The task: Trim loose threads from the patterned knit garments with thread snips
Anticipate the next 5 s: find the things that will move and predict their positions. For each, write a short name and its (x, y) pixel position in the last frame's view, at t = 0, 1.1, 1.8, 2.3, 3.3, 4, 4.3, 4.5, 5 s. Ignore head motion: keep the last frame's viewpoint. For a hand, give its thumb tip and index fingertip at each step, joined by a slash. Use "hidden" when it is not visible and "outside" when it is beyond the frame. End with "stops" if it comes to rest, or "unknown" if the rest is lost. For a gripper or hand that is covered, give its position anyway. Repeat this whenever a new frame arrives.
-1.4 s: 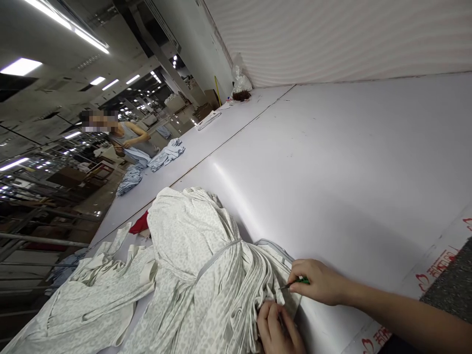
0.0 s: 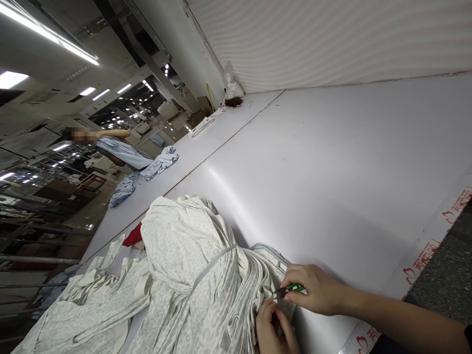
green thread snips: (291, 289) (298, 289) (298, 279) (289, 286) (288, 284) (284, 270) (285, 269) (284, 275) (286, 281)
left hand: (274, 308)/(277, 303) (280, 305)/(286, 304) (275, 299)/(273, 301) (267, 297)/(256, 289) (265, 298)/(253, 287) (266, 302)/(266, 301) (277, 300)/(273, 295) (273, 296)/(276, 290) (271, 298)/(271, 294)
right hand: (289, 296)/(281, 294) (298, 299)/(288, 291) (291, 287)/(286, 288) (285, 297)/(276, 288) (283, 292)/(276, 292) (285, 279)/(280, 273) (291, 277)/(283, 274) (289, 279)/(280, 277) (284, 291)/(276, 288)

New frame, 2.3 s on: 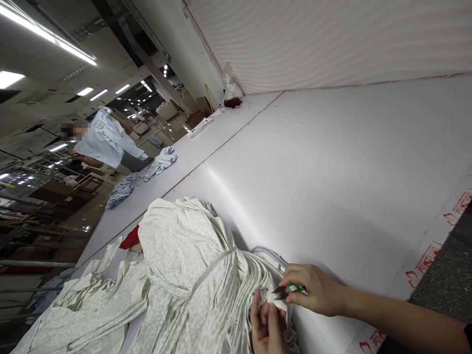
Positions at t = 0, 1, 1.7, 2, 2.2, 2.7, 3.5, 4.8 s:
green thread snips: (291, 289) (289, 287) (285, 273) (286, 272) (285, 278) (287, 284) (289, 279) (278, 294)
left hand: (268, 301)/(256, 293) (266, 302)/(254, 291) (267, 306)/(267, 304) (278, 304)/(273, 298) (274, 300)/(277, 293) (272, 302)/(272, 298) (271, 306)/(273, 301) (264, 301)/(246, 295)
right hand: (286, 301)/(277, 292) (284, 296)/(277, 296) (286, 282)/(281, 276) (292, 280)/(284, 277) (290, 282)/(281, 280) (285, 294)/(277, 291) (283, 292)/(277, 292) (277, 297)/(272, 295)

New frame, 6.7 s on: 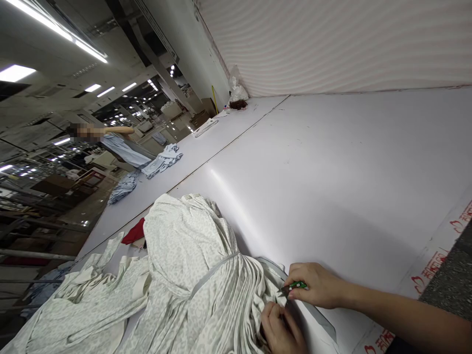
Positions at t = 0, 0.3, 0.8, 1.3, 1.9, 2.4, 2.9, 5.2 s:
green thread snips: (294, 286) (298, 282) (295, 290) (286, 286) (284, 291) (284, 289) (284, 289) (301, 302)
left hand: (277, 308)/(283, 307) (276, 308)/(283, 308) (277, 306)/(282, 311) (267, 301)/(256, 300) (265, 303)/(254, 298) stops
right hand: (291, 294)/(283, 292) (292, 289)/(286, 292) (292, 295)/(285, 293) (280, 294)/(273, 293) (280, 300)/(271, 295) (279, 301)/(269, 296) (280, 299)/(272, 295) (291, 313)/(286, 310)

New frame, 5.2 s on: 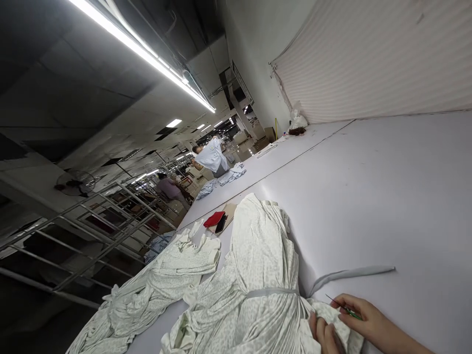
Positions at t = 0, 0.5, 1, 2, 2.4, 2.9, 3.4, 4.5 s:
green thread snips: (347, 311) (358, 327) (362, 341) (360, 339) (358, 332) (352, 325) (336, 327) (352, 313)
right hand: (334, 312)/(329, 314) (335, 321)/(343, 332) (357, 346)/(344, 338) (357, 349)/(340, 331) (352, 346)/(338, 336) (347, 336)/(336, 326) (340, 332)/(332, 329) (349, 328)/(342, 319)

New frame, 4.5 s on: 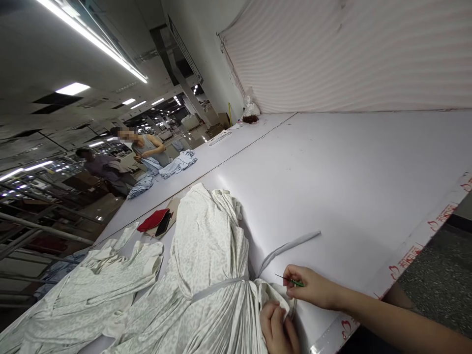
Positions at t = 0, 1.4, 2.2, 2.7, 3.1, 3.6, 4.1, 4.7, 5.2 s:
green thread snips: (293, 282) (290, 292) (286, 296) (289, 289) (291, 279) (289, 278) (295, 297) (293, 293) (291, 294)
left hand: (278, 312)/(285, 309) (267, 307)/(253, 304) (269, 310)/(250, 296) (255, 312)/(252, 303) (270, 307)/(271, 309) (288, 306)/(279, 297) (274, 315)/(278, 315) (272, 316)/(279, 317) (271, 313)/(275, 322)
right hand: (291, 296)/(285, 290) (285, 298)/(278, 297) (282, 305)/(274, 303) (283, 294)/(278, 294) (286, 289)/(284, 281) (286, 291)/(284, 290) (292, 306)/(284, 300) (286, 306)/(279, 304) (284, 305)/(278, 304)

